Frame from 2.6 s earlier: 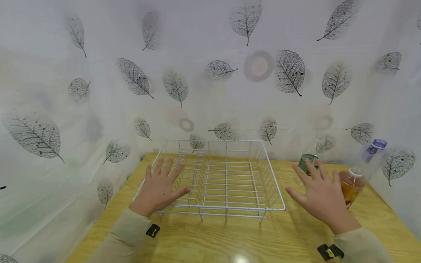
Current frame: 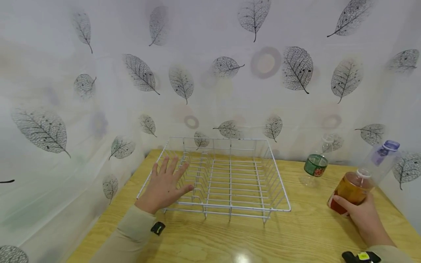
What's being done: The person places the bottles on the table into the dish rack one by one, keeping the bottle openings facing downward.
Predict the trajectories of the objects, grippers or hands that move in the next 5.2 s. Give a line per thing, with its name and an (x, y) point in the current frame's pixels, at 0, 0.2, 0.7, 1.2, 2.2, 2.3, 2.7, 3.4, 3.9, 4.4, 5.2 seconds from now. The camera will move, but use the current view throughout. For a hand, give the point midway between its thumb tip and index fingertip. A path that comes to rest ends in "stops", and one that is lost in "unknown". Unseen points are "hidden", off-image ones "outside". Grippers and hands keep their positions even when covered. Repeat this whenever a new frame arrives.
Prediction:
plastic bottle with red and yellow label: (350, 192) (348, 190) (347, 189) (330, 182) (286, 166) (280, 166) (255, 168) (238, 175) stops

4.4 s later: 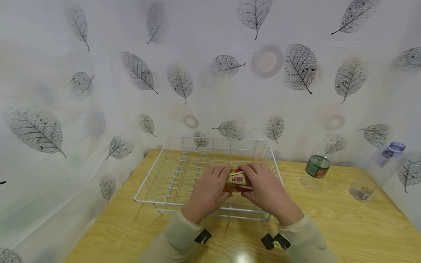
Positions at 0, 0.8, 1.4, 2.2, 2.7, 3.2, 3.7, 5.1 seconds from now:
plastic bottle with red and yellow label: (237, 180) (237, 179) (239, 171) (242, 164) (250, 171) (249, 174) (249, 175) (254, 177)
left hand: (232, 181) (230, 180) (230, 175) (236, 172) (244, 177) (246, 179) (247, 182) (175, 170)
right hand: (240, 180) (239, 179) (246, 167) (259, 154) (258, 154) (251, 159) (247, 163) (252, 161)

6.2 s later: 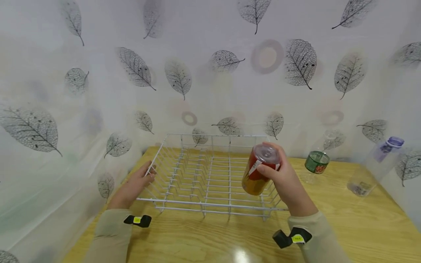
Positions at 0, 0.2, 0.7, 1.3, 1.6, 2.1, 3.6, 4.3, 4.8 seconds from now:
plastic bottle with red and yellow label: (260, 169) (261, 168) (255, 151) (239, 139) (230, 137) (221, 140) (217, 139) stops
right hand: (260, 154) (264, 152) (258, 135) (241, 124) (233, 123) (222, 125) (224, 127) (231, 120) (243, 116)

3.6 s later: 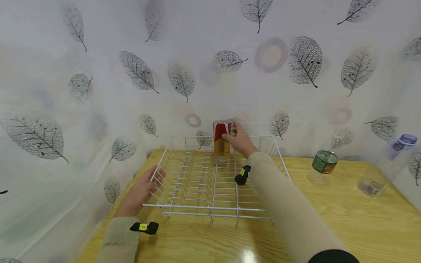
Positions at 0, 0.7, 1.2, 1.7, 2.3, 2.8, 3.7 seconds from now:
right hand: (229, 128) (235, 122) (248, 117) (271, 119) (308, 132) (340, 145) (344, 161)

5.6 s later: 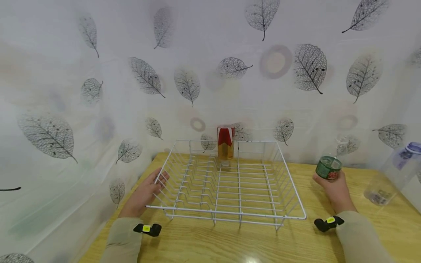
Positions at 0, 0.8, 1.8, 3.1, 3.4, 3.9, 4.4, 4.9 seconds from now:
clear plastic bottle with green label: hidden (330, 166) (335, 164) (308, 147) (297, 149) (282, 154) (270, 160) (259, 171)

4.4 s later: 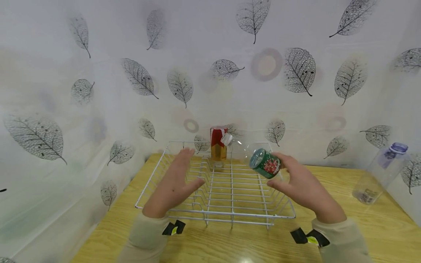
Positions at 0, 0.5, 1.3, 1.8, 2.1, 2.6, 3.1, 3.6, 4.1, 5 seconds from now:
clear plastic bottle with green label: (259, 160) (248, 171) (237, 184) (237, 187) (237, 187) (234, 182) (235, 177) (241, 177) (246, 179) (252, 180)
left hand: (199, 164) (215, 170) (236, 184) (235, 186) (236, 187) (233, 183) (234, 178) (239, 179) (244, 181) (244, 186)
right hand: (268, 167) (261, 175) (249, 184) (248, 186) (248, 186) (252, 176) (266, 162) (267, 157) (259, 164) (255, 165)

